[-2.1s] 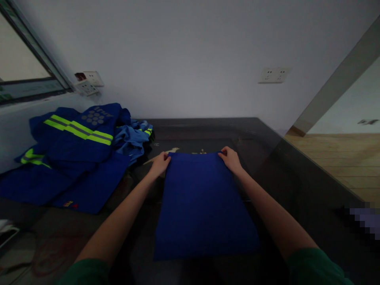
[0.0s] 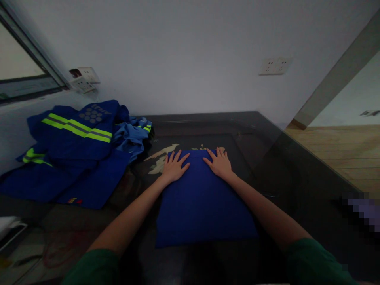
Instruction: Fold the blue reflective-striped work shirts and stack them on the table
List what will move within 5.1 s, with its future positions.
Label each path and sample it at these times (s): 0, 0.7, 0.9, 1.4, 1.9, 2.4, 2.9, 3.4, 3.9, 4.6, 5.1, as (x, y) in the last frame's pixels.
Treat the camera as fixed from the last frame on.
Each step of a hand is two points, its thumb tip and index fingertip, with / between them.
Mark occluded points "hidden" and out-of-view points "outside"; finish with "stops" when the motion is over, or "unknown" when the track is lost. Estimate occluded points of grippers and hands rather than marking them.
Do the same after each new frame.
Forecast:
folded dark blue work shirt: (202, 195) (200, 198) (199, 198) (200, 198) (198, 194) (198, 192) (199, 191) (202, 195) (202, 192) (208, 194) (269, 166)
left hand: (190, 164)/(188, 154) (160, 226)/(159, 202) (164, 218)/(163, 201) (166, 212)/(167, 195) (194, 213)/(195, 188) (196, 224)/(202, 197) (195, 248)/(203, 203) (208, 244)/(214, 207) (212, 242)/(218, 208) (187, 234)/(197, 208) (267, 204)/(267, 185)
right hand: (203, 158)/(208, 149) (252, 223)/(248, 208) (249, 216)/(246, 205) (243, 210)/(239, 198) (207, 212)/(206, 185) (209, 223)/(204, 193) (211, 242)/(202, 200) (217, 177)/(213, 167) (213, 161)/(215, 151) (235, 181)/(228, 166) (287, 157)/(281, 152)

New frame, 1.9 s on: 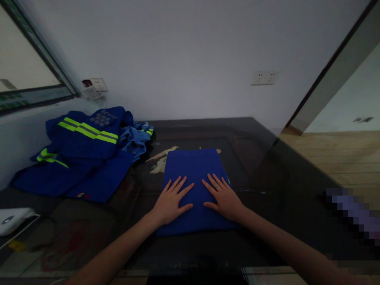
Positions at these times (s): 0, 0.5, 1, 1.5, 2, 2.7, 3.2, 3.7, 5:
folded dark blue work shirt: (195, 188) (195, 183) (196, 183) (199, 186) (199, 187) (208, 184) (271, 158) (294, 157) (297, 156)
left hand: (192, 206)/(193, 184) (193, 215)/(198, 191) (193, 236)/(200, 196) (204, 231)/(209, 199) (207, 230)/(213, 200) (185, 224)/(195, 201) (257, 197)/(258, 181) (285, 202)/(285, 189) (102, 163)/(86, 151)
right hand: (203, 205)/(203, 181) (205, 215)/(201, 188) (207, 230)/(199, 194) (212, 173)/(209, 165) (210, 161)/(211, 152) (229, 178)/(223, 165) (278, 157)/(272, 152) (318, 158)/(309, 153) unknown

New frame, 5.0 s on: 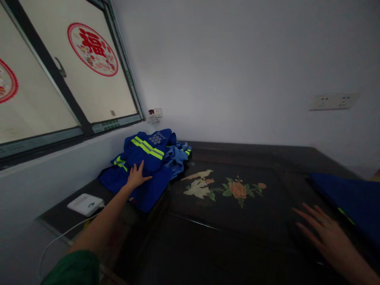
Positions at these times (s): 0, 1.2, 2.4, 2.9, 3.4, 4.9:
dark blue shirt with reflective stripes: (147, 152) (225, 208) hidden (225, 231) (226, 234) hidden
left hand: (150, 175)/(142, 162) (260, 219)/(274, 208) unknown

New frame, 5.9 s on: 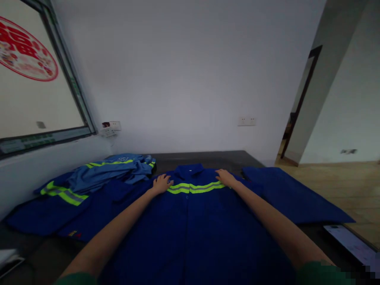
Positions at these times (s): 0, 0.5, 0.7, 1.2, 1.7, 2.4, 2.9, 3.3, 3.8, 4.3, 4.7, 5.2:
dark blue shirt with reflective stripes: (190, 226) (188, 234) (190, 235) (190, 233) (192, 227) (191, 226) (189, 224) (189, 219) (189, 226) (185, 223) (184, 222) (184, 227)
right hand: (216, 178)/(215, 173) (212, 193)/(211, 185) (212, 193)/(211, 186) (190, 179)/(188, 179) (192, 171)/(191, 170) (189, 176)/(189, 174) (189, 174)/(189, 172) (188, 173)/(188, 170) (188, 174)/(189, 172) (188, 173)/(189, 171) (187, 172)/(187, 169) (183, 189)/(184, 183)

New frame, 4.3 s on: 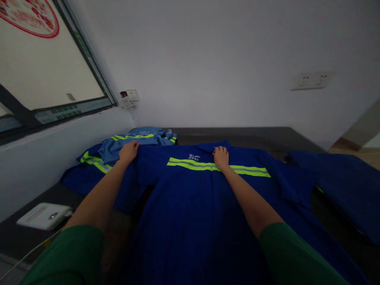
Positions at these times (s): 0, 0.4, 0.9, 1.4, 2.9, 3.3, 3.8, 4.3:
left hand: (139, 144)/(138, 146) (156, 152)/(155, 148) (169, 168)/(170, 160) (174, 167)/(176, 161) (193, 150)/(193, 146) (218, 149)/(216, 151) (213, 149)/(213, 151) (212, 154)/(212, 153)
right hand: (214, 153)/(215, 150) (214, 152)/(213, 149) (210, 172)/(209, 164) (262, 170)/(260, 161) (309, 198)/(313, 186) (298, 185)/(295, 176) (310, 181)/(311, 167) (335, 259)/(317, 246)

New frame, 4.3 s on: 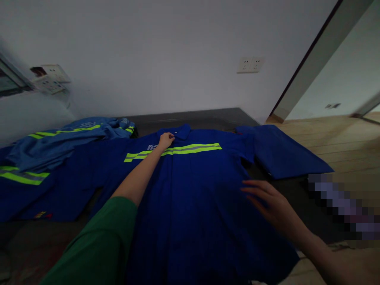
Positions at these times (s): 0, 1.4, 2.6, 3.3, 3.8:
dark blue shirt with reflective stripes: (178, 188) (179, 195) (178, 197) stops
left hand: (174, 138)/(174, 137) (177, 147)/(177, 140) stops
right hand: (249, 195)/(241, 190) outside outside/(190, 284) outside outside

